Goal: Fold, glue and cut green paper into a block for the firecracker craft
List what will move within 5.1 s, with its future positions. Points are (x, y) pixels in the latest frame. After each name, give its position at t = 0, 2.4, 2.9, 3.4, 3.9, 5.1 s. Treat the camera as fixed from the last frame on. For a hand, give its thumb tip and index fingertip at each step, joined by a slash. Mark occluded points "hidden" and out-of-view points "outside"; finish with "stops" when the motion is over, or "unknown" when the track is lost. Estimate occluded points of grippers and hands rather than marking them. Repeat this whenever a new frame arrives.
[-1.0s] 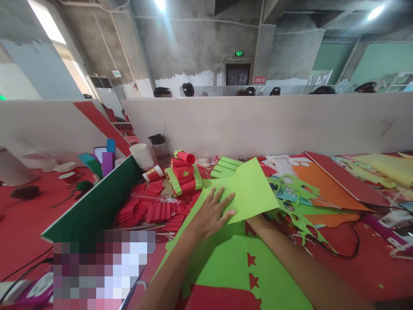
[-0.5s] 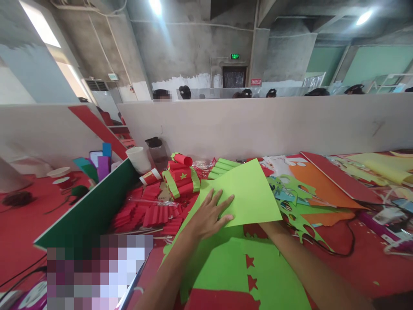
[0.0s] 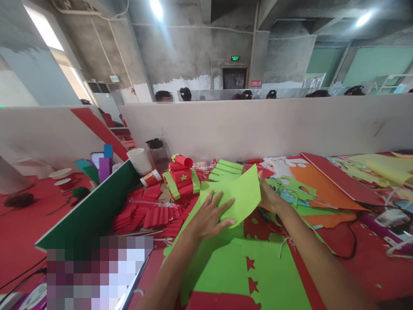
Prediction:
light green wrapping paper sheet: (237, 196) (241, 199) (240, 201) (239, 202) (231, 200) (224, 186)
left hand: (234, 224)/(232, 199) (234, 225)/(231, 198) (234, 224)/(231, 197) (234, 227)/(232, 197) (228, 211)/(228, 195) (219, 198)/(210, 179)
right hand: (255, 174)/(238, 182) (253, 214)/(246, 207) (253, 213)/(246, 208) (256, 204)/(258, 184) (234, 206)/(236, 193) (234, 200)/(241, 178)

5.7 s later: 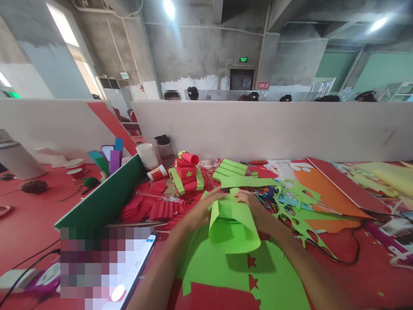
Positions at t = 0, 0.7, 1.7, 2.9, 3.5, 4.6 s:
light green wrapping paper sheet: (232, 222) (227, 233) (225, 231) (227, 230) stops
left hand: (223, 218)/(229, 198) (221, 203)/(218, 192) (217, 201)/(214, 187) (207, 215)/(216, 214) (195, 241)/(221, 214) (206, 248)/(218, 209)
right hand: (240, 216)/(234, 204) (240, 216)/(228, 212) (232, 206)/(233, 190) (253, 226)/(234, 219) (251, 235)/(229, 219) (241, 243)/(231, 214)

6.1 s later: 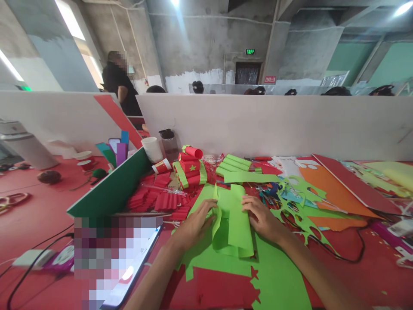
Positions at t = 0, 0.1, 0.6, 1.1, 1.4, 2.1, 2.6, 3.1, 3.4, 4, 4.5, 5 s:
left hand: (214, 217)/(219, 210) (212, 216)/(219, 207) (214, 204)/(219, 204) (211, 198)/(212, 193) (209, 197)/(211, 191) (213, 192)/(215, 187) (218, 199)/(216, 186) (221, 203)/(223, 192) (221, 204)/(219, 198) (194, 230)/(219, 206) (196, 240)/(219, 205) (204, 230)/(216, 220)
right hand: (251, 214)/(241, 214) (250, 215)/(239, 213) (239, 213)/(228, 205) (226, 219)/(216, 199) (228, 215)/(217, 199) (226, 215)/(215, 200) (227, 206)/(218, 191) (229, 202)/(219, 188) (229, 202)/(230, 190) (253, 215)/(234, 207) (248, 222)/(230, 205) (244, 220)/(235, 213)

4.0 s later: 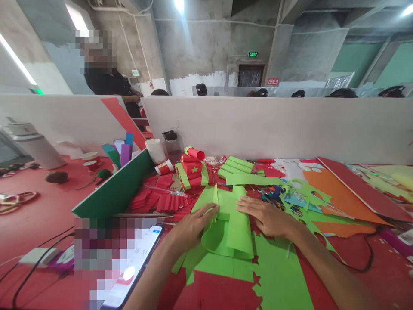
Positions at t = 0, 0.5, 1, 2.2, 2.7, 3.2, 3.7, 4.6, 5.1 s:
light green wrapping paper sheet: (230, 222) (231, 221) (232, 220) (235, 219) (236, 219) (237, 219) (238, 219) (236, 217) (242, 216)
left hand: (195, 232)/(220, 209) (197, 243)/(220, 208) (205, 232)/(217, 223) (212, 236)/(222, 220) (217, 236)/(223, 221) (212, 235)/(222, 222) (209, 236)/(223, 220) (220, 243)/(224, 222) (228, 228)/(232, 213)
right hand: (255, 219)/(235, 210) (250, 226)/(232, 208) (246, 223)/(237, 216) (249, 228)/(252, 227) (250, 228)/(243, 220) (253, 224)/(247, 221) (254, 215)/(250, 213) (253, 217)/(249, 213) (256, 236)/(248, 214)

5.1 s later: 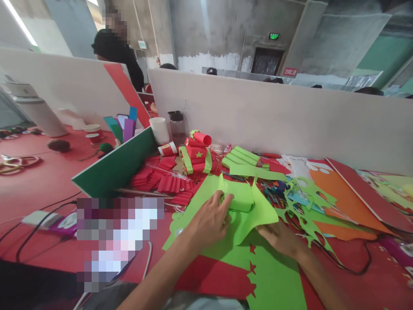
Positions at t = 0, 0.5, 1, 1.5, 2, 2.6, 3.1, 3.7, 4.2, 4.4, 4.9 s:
light green wrapping paper sheet: (244, 208) (243, 208) (245, 210) (246, 211) (243, 210) (240, 212) (241, 211) (240, 202) (243, 196) (239, 196) (238, 195)
left hand: (228, 217)/(233, 203) (228, 219)/(234, 205) (237, 216)/(235, 213) (246, 222)/(241, 201) (244, 224)/(243, 202) (211, 216)/(230, 195) (224, 239)/(233, 197) (219, 210)/(236, 197) (232, 197)/(234, 196) (232, 190)/(228, 193) (226, 187)/(221, 183)
right hand: (256, 228)/(250, 206) (247, 224)/(245, 204) (259, 226)/(249, 219) (264, 197)/(254, 186) (254, 218)/(252, 192) (258, 222)/(251, 196) (259, 220)/(248, 199) (254, 214)/(247, 204) (252, 193)/(252, 190) (250, 190)/(249, 184) (253, 184)/(253, 180)

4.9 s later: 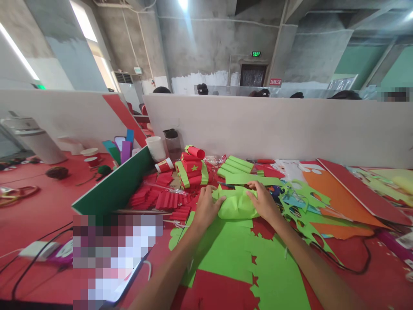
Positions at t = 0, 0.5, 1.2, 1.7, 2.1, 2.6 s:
left hand: (223, 197)/(218, 193) (235, 205)/(227, 202) (237, 200)/(226, 192) stops
right hand: (248, 192)/(248, 187) (249, 192)/(250, 191) (253, 214)/(254, 182) (255, 212)/(255, 188) (256, 206)/(251, 198) (256, 197)/(255, 192)

